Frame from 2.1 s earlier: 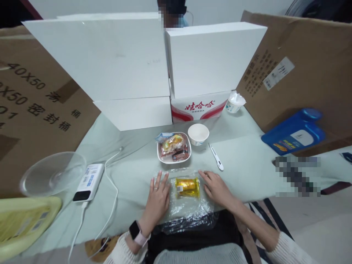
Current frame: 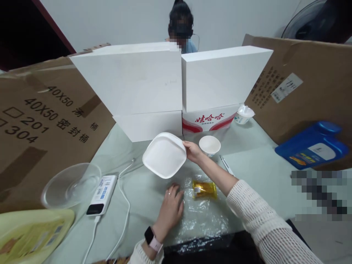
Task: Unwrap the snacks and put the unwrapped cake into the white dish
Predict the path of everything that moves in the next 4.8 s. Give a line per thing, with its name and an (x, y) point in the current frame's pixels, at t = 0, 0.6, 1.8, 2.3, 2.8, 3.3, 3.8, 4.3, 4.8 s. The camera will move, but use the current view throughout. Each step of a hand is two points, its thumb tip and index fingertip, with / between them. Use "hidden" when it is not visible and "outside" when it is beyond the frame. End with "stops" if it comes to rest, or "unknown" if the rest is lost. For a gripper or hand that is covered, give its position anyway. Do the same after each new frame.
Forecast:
yellow packaged cake: (205, 190) (205, 190) (205, 190) (203, 175) (199, 148) stops
clear plastic wrap: (199, 214) (199, 214) (199, 214) (199, 214) (200, 203) (201, 193) (201, 188) (199, 183) (200, 187)
white square dish: (164, 155) (185, 134) (199, 151) stops
pile of small snack packets: (173, 152) (167, 164) (156, 159) stops
left hand: (178, 201)/(184, 193) (184, 181)/(192, 174) (159, 154)/(152, 146) (172, 186)/(176, 179) (172, 177)/(175, 171) (170, 172)/(172, 174) (174, 202)/(179, 203) (176, 199)/(180, 189) (189, 198)/(187, 182)
right hand: (179, 142)/(180, 145) (198, 138)/(196, 136) (205, 174)/(201, 168) (208, 179)/(200, 168) (214, 170)/(211, 168) (222, 164)/(219, 164) (231, 195)/(223, 195) (226, 193)/(218, 188) (212, 198)/(210, 180)

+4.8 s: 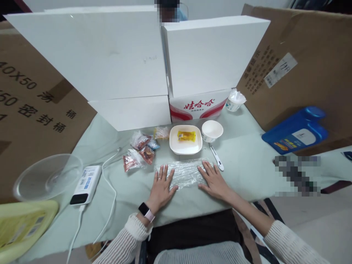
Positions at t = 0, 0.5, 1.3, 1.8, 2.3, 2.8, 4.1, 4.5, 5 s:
clear plastic wrap: (185, 175) (188, 180) (182, 181) (185, 190) (184, 191) (183, 183) (175, 186) (181, 189) (184, 189)
left hand: (175, 185)/(174, 170) (179, 173)/(183, 165) (171, 165)/(169, 169) (171, 182)/(175, 177) (172, 186)/(177, 185) (175, 180)/(177, 174) (173, 179)/(175, 178) (184, 185)/(186, 183) (184, 184)/(183, 184)
right hand: (198, 184)/(197, 168) (201, 165)/(197, 167) (191, 171)/(178, 179) (190, 179)/(188, 177) (198, 180)/(189, 180) (189, 179)/(190, 177) (198, 177)/(195, 175) (186, 184)/(183, 181) (190, 188)/(187, 181)

